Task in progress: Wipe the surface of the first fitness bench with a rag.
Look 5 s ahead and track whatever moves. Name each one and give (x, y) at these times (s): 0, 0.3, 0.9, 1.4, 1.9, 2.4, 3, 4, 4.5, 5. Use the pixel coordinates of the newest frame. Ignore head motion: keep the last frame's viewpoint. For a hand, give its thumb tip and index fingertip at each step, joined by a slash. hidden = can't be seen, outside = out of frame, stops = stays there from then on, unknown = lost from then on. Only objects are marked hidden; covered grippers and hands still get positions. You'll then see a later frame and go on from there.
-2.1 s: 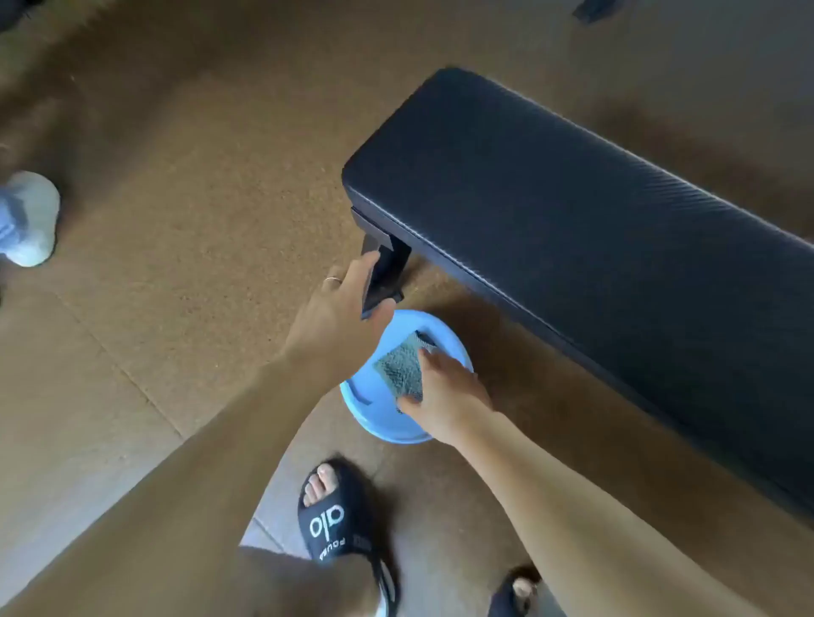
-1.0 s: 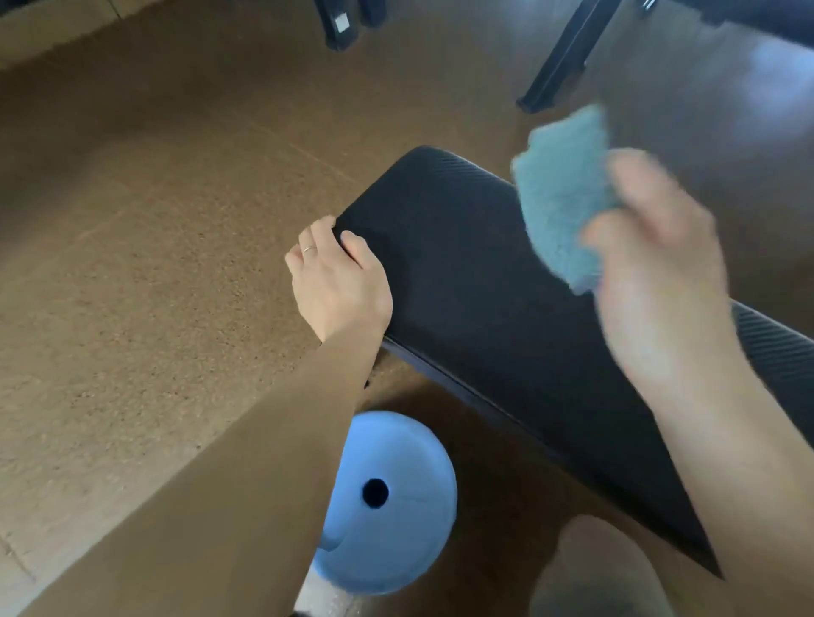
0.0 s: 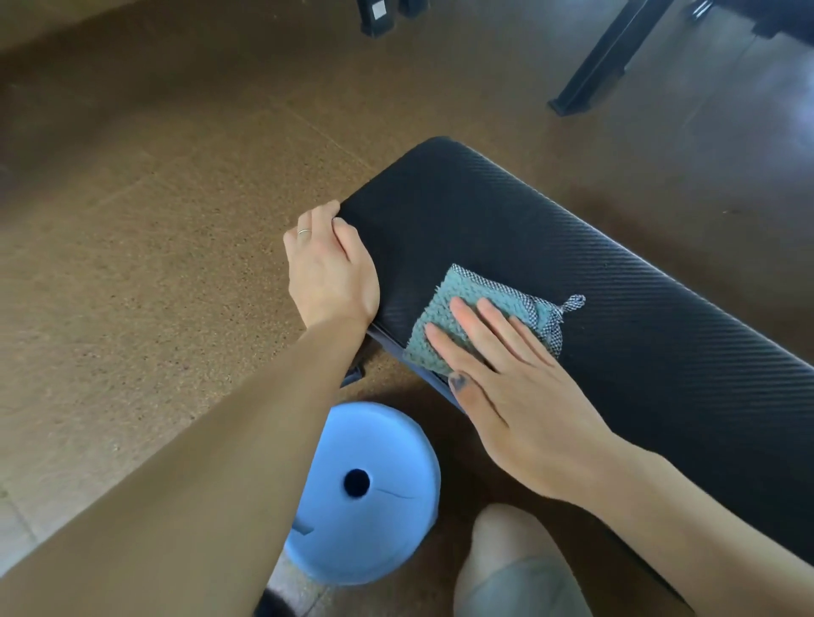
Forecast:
teal cleaning rag: (481, 323) (442, 241) (410, 261) (405, 288) (417, 312) (411, 306) (373, 286) (402, 290) (358, 227) (417, 159)
left hand: (324, 222)/(334, 202) (327, 221)/(336, 203) (323, 226)/(341, 225) (325, 225)/(342, 221) (321, 225)/(339, 223) (323, 225)/(341, 223) (322, 225)/(342, 220) (308, 221)/(337, 224) (313, 225)/(336, 225) (298, 219)/(329, 220)
right hand: (464, 377)/(438, 323) (411, 267)/(395, 229) (365, 297)/(373, 248) (367, 333)/(355, 280) (387, 366)/(367, 317) (390, 344)/(393, 280) (367, 325)/(367, 261) (385, 316)/(388, 265) (338, 250)/(344, 228) (408, 154)/(411, 155)

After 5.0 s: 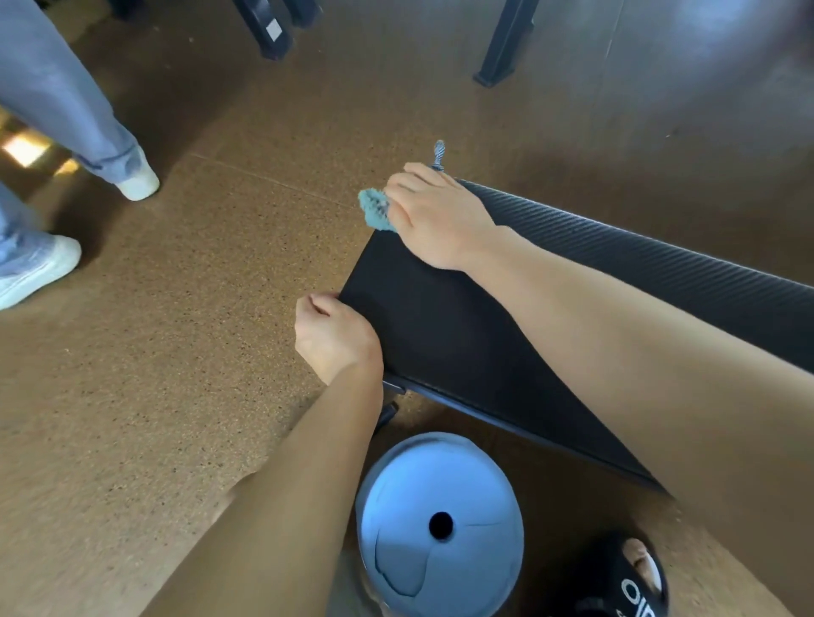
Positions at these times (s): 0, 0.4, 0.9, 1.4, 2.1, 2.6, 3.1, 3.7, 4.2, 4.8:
teal cleaning rag: (402, 204) (416, 188) (453, 183) (485, 331) (488, 312) (531, 384) (514, 362) (521, 372) (577, 272) (506, 222)
left hand: (309, 305)/(337, 293) (307, 306)/(337, 298) (309, 306)/(336, 301) (310, 306)/(331, 297) (309, 306)/(330, 299) (372, 271)/(370, 265) (435, 293)/(434, 308) (433, 299)/(428, 319) (446, 296)/(440, 321) (441, 297)/(437, 322)
right hand: (395, 204)/(391, 198) (389, 207)/(391, 201) (449, 187)/(445, 163) (480, 363)/(467, 314) (480, 335)/(471, 287) (528, 426)/(523, 368) (501, 400)/(499, 345) (516, 418)/(506, 361) (561, 287)/(557, 246) (498, 239)/(485, 207)

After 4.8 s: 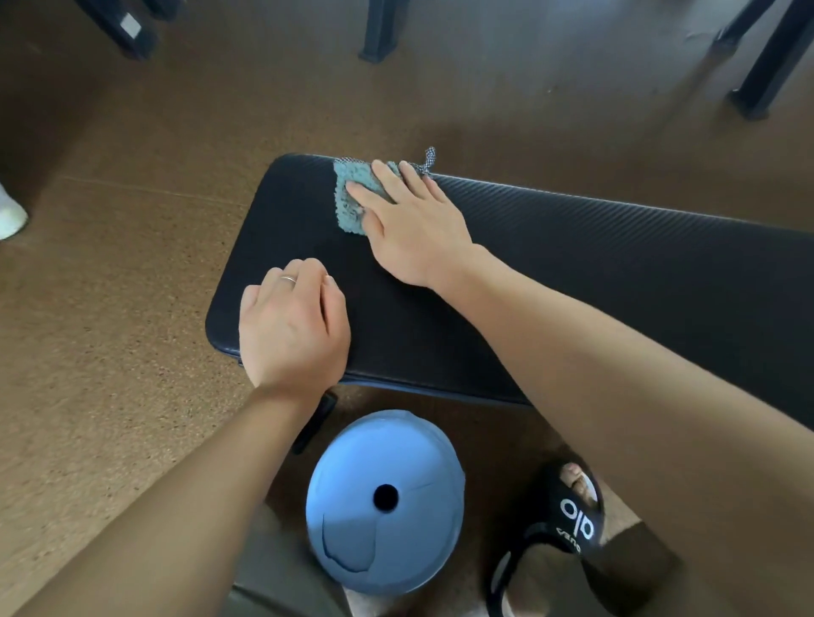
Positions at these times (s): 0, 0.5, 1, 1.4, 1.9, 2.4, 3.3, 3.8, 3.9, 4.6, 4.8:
teal cleaning rag: (375, 192) (473, 186) (539, 201) (448, 288) (417, 353) (253, 319) (286, 332) (307, 223) (375, 192) (332, 249) (419, 232)
left hand: (315, 277)/(317, 302) (314, 278)/(318, 303) (316, 281)/(319, 305) (314, 280)/(319, 304) (311, 281)/(315, 306) (167, 321)/(214, 306) (190, 309)/(235, 307) (201, 322)/(233, 309) (203, 322)/(235, 305) (201, 322)/(233, 306) (200, 323)/(229, 307)
right hand: (369, 211)/(355, 181) (459, 200)/(456, 182) (521, 217)/(525, 181) (446, 319)/(433, 271) (415, 407)/(393, 349) (280, 365)/(216, 323) (325, 376)/(264, 332) (303, 233)/(289, 204) (367, 203)/(362, 178) (329, 273)/(324, 239) (403, 249)/(404, 211)

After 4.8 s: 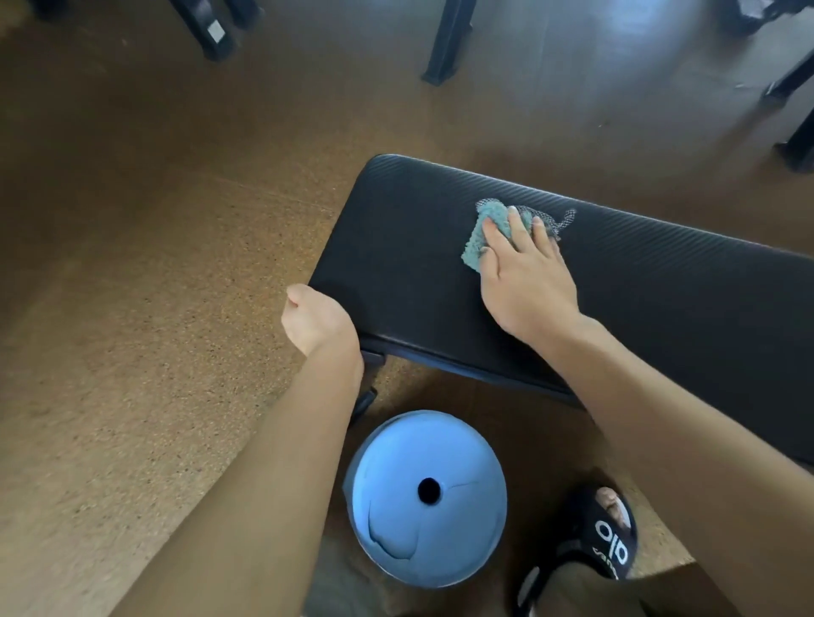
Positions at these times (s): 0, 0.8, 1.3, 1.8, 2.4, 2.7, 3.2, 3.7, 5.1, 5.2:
teal cleaning rag: (506, 234) (531, 364) (502, 315) (690, 337) (796, 404) (721, 348) (723, 264) (754, 318) (632, 217) (647, 222)
left hand: (298, 294)/(319, 285) (271, 281)/(320, 283) (369, 288)/(313, 276) (748, 326)/(709, 282) outside (746, 353)/(737, 320) (757, 265)/(751, 229) (786, 323)/(797, 284) (650, 204)/(621, 216) (667, 208)/(636, 223)
right hand: (492, 248)/(492, 214) (573, 423)/(517, 373) (503, 333)/(483, 289) outside outside outside outside outside outside outside

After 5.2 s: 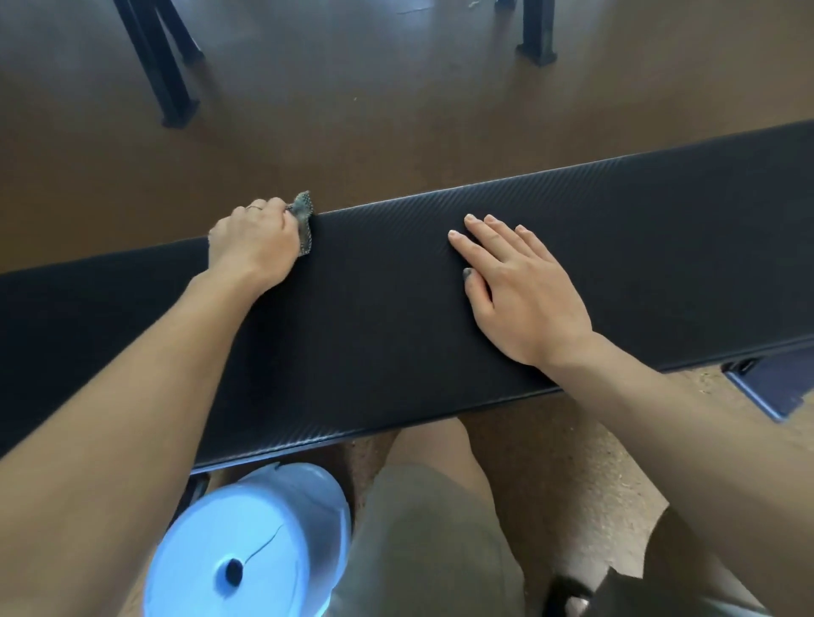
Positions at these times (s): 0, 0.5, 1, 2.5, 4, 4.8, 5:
teal cleaning rag: (280, 225) (420, 220) (532, 348) (554, 365) (581, 216) (680, 274) (634, 219)
left hand: (278, 208)/(279, 228) (449, 210)/(430, 184) (562, 346)/(541, 296) (575, 365)/(514, 365) (621, 218)/(592, 180) (723, 276)/(707, 229) (674, 213)/(656, 174)
right hand: (471, 268)/(456, 231) (537, 220)/(535, 186) (577, 241)/(563, 202) (581, 259)/(551, 225) (653, 177)/(621, 158) (687, 168)/(664, 139) (692, 166)/(665, 141)

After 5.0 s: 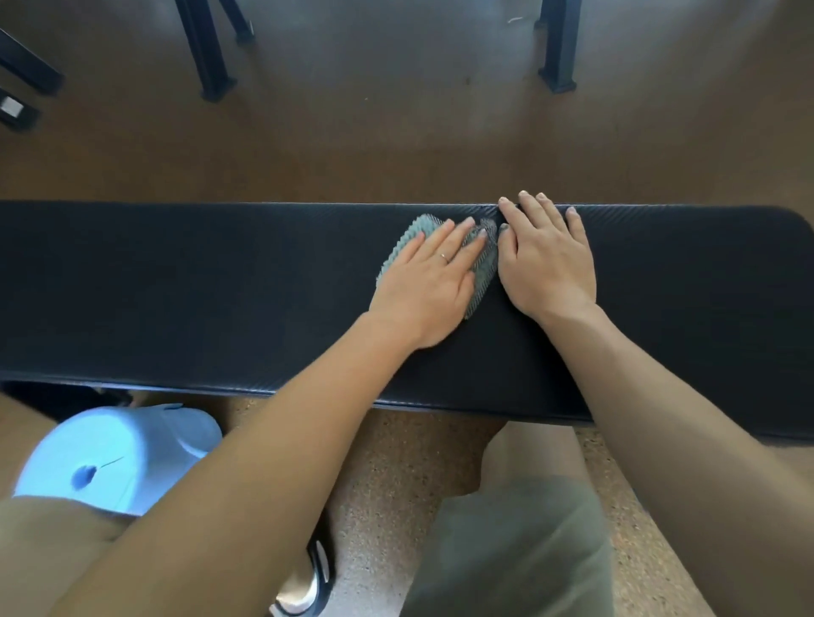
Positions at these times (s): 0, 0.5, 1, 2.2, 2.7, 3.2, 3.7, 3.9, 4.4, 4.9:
teal cleaning rag: (439, 263) (333, 360) (437, 337) (556, 319) (608, 249) (654, 328) (648, 226) (653, 223) (757, 247) (758, 226)
left hand: (469, 266)/(476, 226) (357, 367)/(352, 320) (465, 349)/(470, 299) (586, 356)/(613, 306) (651, 263)/(652, 219) (706, 338)/(691, 283) (695, 232)/(689, 191) (701, 227)/(692, 188) outside outside
right hand: (509, 225)/(508, 196) (511, 222)/(511, 194) (517, 220)/(515, 197) (656, 291)/(664, 255) (772, 267)/(795, 232) (775, 270)/(806, 233) (792, 269)/outside (810, 264)/outside outside/(809, 253) outside/(789, 263)

